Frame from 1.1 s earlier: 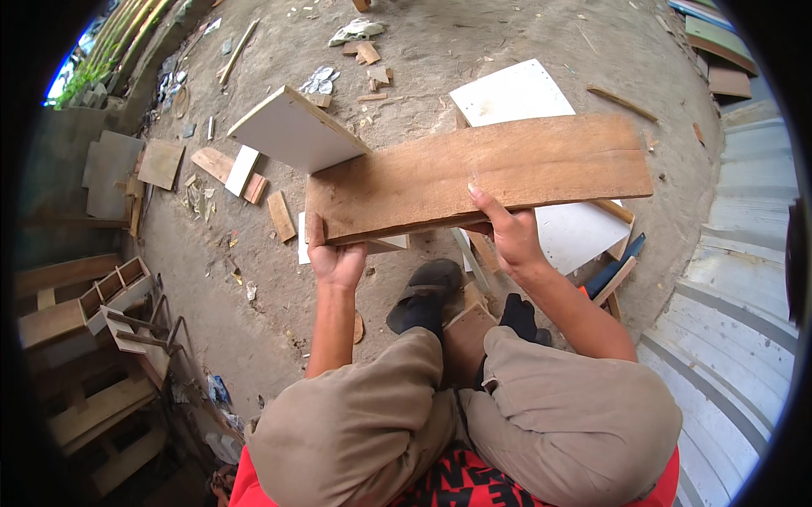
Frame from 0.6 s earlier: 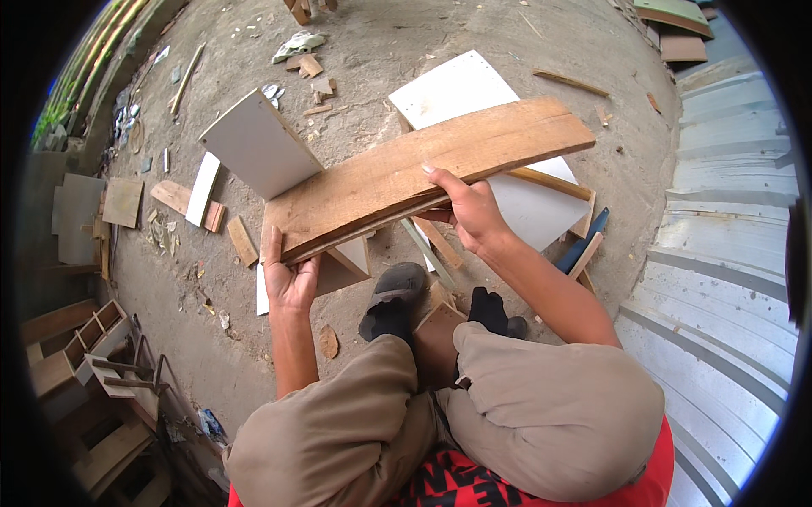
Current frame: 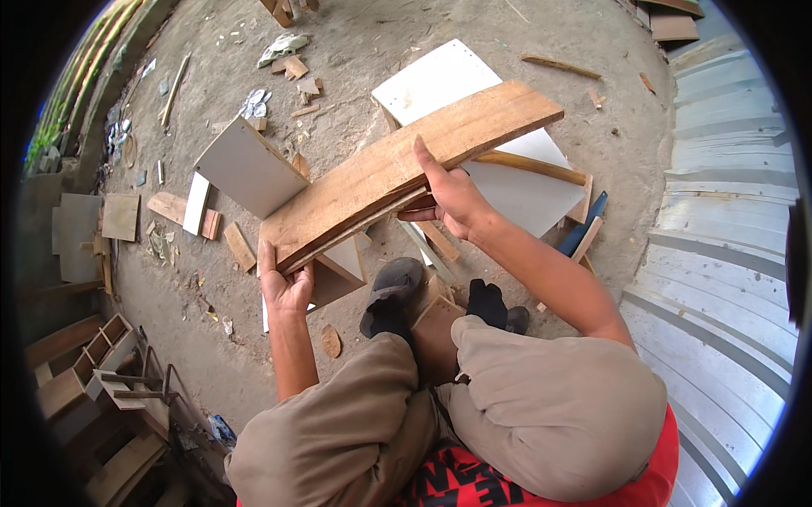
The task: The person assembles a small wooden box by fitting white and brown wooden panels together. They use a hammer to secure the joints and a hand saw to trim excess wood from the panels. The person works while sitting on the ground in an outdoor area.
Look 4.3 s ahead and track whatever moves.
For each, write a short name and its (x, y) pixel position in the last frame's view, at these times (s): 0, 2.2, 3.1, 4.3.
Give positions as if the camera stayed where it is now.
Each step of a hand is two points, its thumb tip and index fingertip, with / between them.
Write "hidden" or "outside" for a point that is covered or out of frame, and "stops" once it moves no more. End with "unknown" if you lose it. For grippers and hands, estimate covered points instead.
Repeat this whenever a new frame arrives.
long brown wooden plank: (409, 165) (416, 175) (372, 92) (495, 184)
partly built white and brown wooden box: (273, 190) (270, 174) (217, 107) (251, 91)
left hand: (264, 243)/(276, 233) (266, 235)/(271, 231) (150, 80)/(196, 86) (340, 102)/(361, 88)
right hand: (418, 145)/(404, 168) (454, 220)/(486, 175) (379, 102)/(370, 67) (399, 86)/(399, 90)

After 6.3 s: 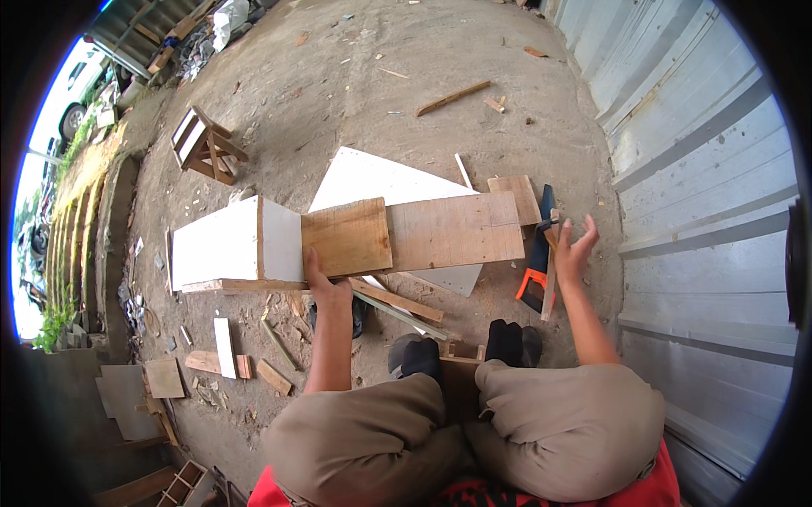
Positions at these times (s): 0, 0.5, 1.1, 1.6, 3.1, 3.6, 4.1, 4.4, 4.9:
long brown wooden plank: (419, 234) (453, 247) (480, 247) (477, 241) (473, 204) (459, 205) (463, 197) (468, 205) (469, 200)
partly built white and brown wooden box: (279, 243) (320, 237) (331, 232) (329, 230) (333, 230) (328, 233) (336, 231) (339, 236) (332, 237)
left hand: (310, 248)/(311, 243) (358, 245)/(355, 241) (368, 241)/(368, 238) (376, 259)/(380, 255) (442, 252)/(416, 186) (442, 247)/(414, 184) (443, 246)/(416, 186) (420, 282)/(412, 261) (315, 265)/(309, 257)
right hand: (564, 225)/(585, 216) (440, 286)/(435, 200) (436, 283)/(426, 214) (438, 280)/(428, 210) (456, 245)/(436, 178) (515, 225)/(528, 201) (449, 226)/(449, 199) (437, 220)/(437, 190) (444, 221)/(447, 180)

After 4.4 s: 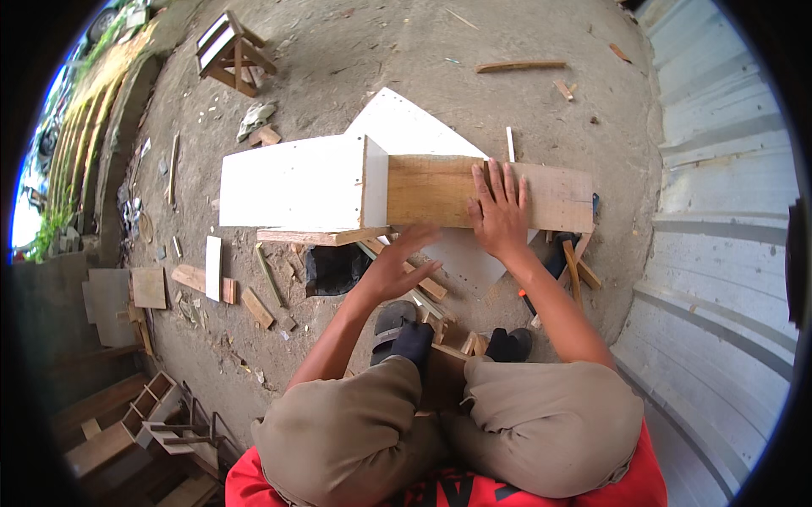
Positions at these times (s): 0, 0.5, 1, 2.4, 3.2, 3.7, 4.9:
long brown wooden plank: (507, 195) (510, 189) (515, 191) (508, 205) (520, 184) hidden (506, 189)
partly built white and brown wooden box: (353, 190) (338, 189) (345, 190) (347, 193) (346, 217) stops
left hand: (431, 266)/(428, 239) (319, 210)/(315, 199) (305, 199)/(308, 185) (318, 217)/(335, 217) (322, 222)/(326, 207) (321, 226)/(330, 209) (308, 221)/(311, 213)
right hand: (468, 200)/(478, 167) (475, 202)/(491, 158) (472, 206)/(488, 161) (504, 199)/(500, 166) (489, 208)/(494, 161) unknown

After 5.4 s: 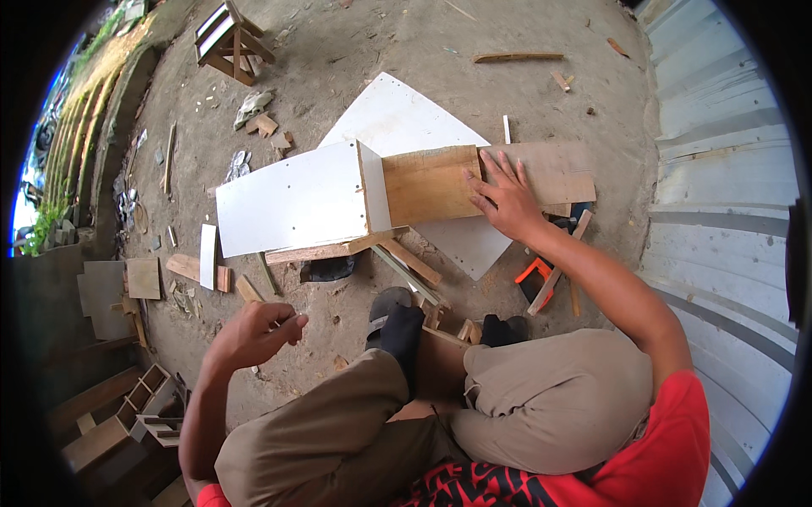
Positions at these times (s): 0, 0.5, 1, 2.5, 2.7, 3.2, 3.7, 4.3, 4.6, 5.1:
hand saw with orange handle: (548, 260) (548, 260) (548, 260) (508, 214) (496, 217) (493, 236) (491, 228) (495, 232) stops
left hand: (307, 317)/(293, 333) (460, 173)/(461, 153) (450, 156)/(444, 145) stops
right hand: (474, 200)/(465, 174) (471, 198)/(466, 177) (516, 272)/(535, 260) (514, 279)/(536, 253) (496, 277)/(518, 249) (496, 294)/(516, 264) (497, 286)/(513, 257) (503, 298)/(520, 269) stops

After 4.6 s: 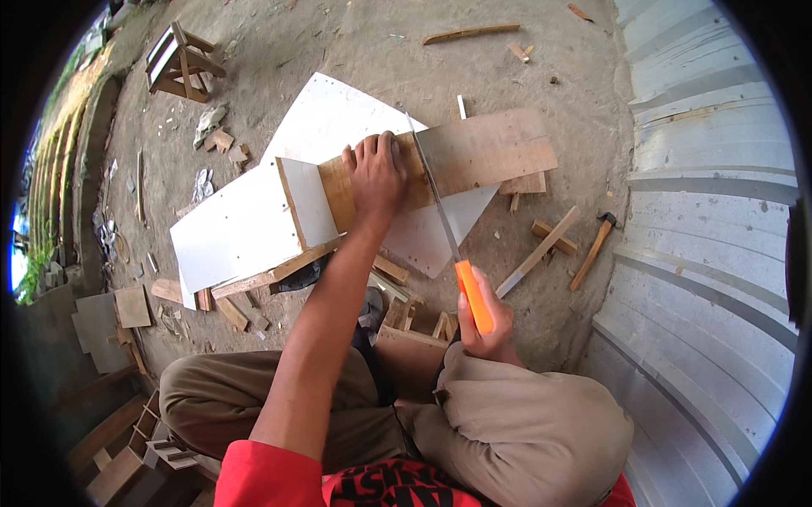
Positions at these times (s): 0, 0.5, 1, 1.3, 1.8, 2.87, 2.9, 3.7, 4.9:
hand saw with orange handle: (449, 233) (447, 228) (442, 210) (445, 213) (440, 206) (448, 216) (450, 228) (453, 231) (430, 159)
right hand: (464, 295)/(474, 266) (463, 293)/(472, 263) (456, 272)/(467, 239) (458, 274)/(469, 241) (459, 276)/(467, 245) (469, 278)/(477, 247) (473, 291)/(480, 261) (476, 295)/(482, 267) (460, 223)/(465, 195)

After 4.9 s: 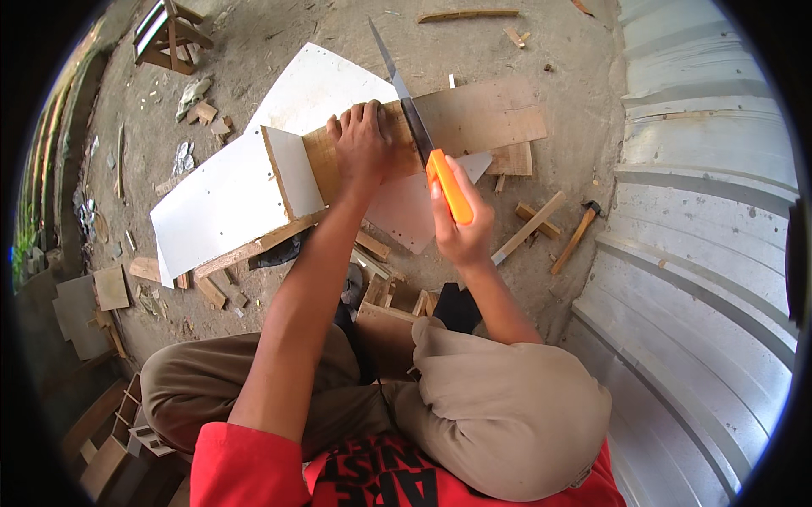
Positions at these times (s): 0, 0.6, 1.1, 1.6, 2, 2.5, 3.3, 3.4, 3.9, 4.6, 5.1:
long brown wooden plank: (439, 124) (436, 127) (434, 125) (423, 131) (400, 135) (385, 140) (386, 137) (386, 136) (398, 135) (404, 135) (431, 134)
partly built white and brown wooden box: (277, 185) (272, 181) (271, 181) (261, 190) (220, 192) (176, 238) (172, 256) (165, 256) (220, 248) (208, 292) (208, 292)
hand saw with orange handle: (421, 133) (533, 239) (529, 245) stops
left hand: (382, 118)/(376, 105) (379, 114)/(373, 104) (380, 107)/(373, 92) (283, 266)/(253, 209) (188, 262)/(161, 257) (165, 280)/(150, 276) (142, 261)/(139, 269) (132, 270)/(136, 276) (198, 296)/(202, 297) (293, 206)/(301, 171) (379, 146)/(365, 112)
right hand: (447, 199)/(454, 172) (493, 283)/(525, 265) (397, 185)/(395, 106) (400, 187)/(400, 105) (403, 177)/(416, 88) (407, 177)/(415, 104) (409, 175)/(421, 114) (408, 175)/(421, 113) (427, 175)/(427, 112) (418, 173)/(419, 129) (411, 172)/(414, 128)

